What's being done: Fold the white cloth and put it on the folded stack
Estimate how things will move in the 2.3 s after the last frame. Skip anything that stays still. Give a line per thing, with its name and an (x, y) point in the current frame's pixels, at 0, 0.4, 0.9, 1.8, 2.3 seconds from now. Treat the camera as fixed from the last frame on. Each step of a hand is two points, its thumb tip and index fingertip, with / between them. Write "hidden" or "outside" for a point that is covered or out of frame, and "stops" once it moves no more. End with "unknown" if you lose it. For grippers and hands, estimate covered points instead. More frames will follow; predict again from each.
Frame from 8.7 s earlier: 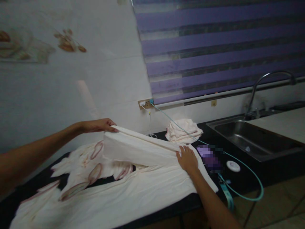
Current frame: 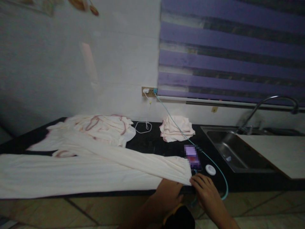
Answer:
left hand: (184, 199)/(187, 184) (168, 183)/(171, 177) (165, 189)/(164, 186) (138, 190)/(140, 184) (138, 191)/(140, 185)
right hand: (198, 191)/(189, 182) (194, 191)/(188, 182) (191, 190)/(187, 182) (191, 188)/(187, 183) (171, 151)/(168, 150)

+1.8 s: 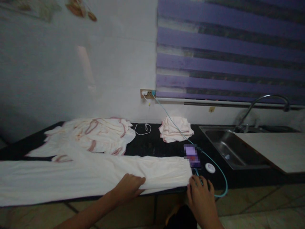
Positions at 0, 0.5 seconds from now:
right hand: (192, 186)/(188, 181) (171, 151)/(168, 150)

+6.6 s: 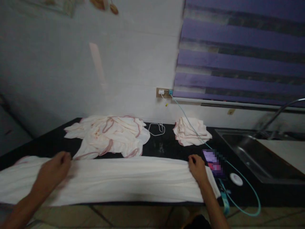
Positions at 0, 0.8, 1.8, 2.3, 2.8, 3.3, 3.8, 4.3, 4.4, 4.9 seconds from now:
long white cloth with pink trim: (112, 181) (131, 175) (139, 174) (140, 175) (145, 175) (145, 176) (146, 183) (118, 181) stops
right hand: (191, 158)/(189, 158) (195, 157)/(197, 165) (217, 188)/(216, 187) (214, 188)/(215, 186) (210, 180)/(208, 178) (225, 179)/(220, 174) (205, 178)/(207, 164) (162, 183)/(164, 169) (160, 185)/(163, 170) (153, 181)/(159, 167)

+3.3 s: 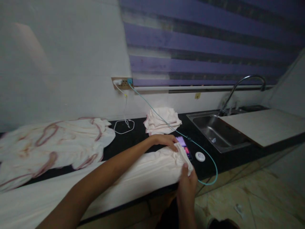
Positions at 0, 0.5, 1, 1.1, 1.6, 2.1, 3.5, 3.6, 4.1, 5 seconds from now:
long white cloth with pink trim: (91, 191) (81, 203) (47, 211) (48, 209) (47, 210) (40, 210) (75, 197) (76, 197) (75, 197) (67, 200)
left hand: (178, 154)/(180, 153) (158, 153)/(163, 150) (134, 160)/(132, 155) (134, 161)/(131, 155) (124, 158)/(124, 152) (111, 172)/(114, 162) (148, 161)/(148, 144) (152, 164)/(155, 153) (146, 165)/(147, 155) (148, 166)/(150, 157)
right hand: (187, 163)/(185, 159) (164, 170)/(168, 154) (125, 187)/(127, 171) (123, 189)/(127, 172) (112, 190)/(119, 171) (114, 180)/(120, 164) (150, 164)/(151, 153) (152, 164)/(151, 152) (170, 165)/(174, 155) (170, 157)/(171, 159)

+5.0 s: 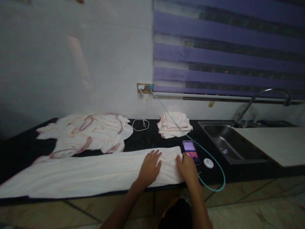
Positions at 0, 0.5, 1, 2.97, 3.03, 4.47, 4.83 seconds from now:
long white cloth with pink trim: (100, 173) (94, 175) hidden (101, 174) (108, 173) (108, 173) (122, 172)
left hand: (159, 161)/(161, 154) (153, 146)/(158, 145) unknown
right hand: (180, 157)/(180, 159) (160, 151)/(159, 151) (169, 167)/(171, 158) (156, 184)/(154, 167) (155, 186)/(154, 167) (154, 161)/(156, 151) (172, 159)/(180, 152)

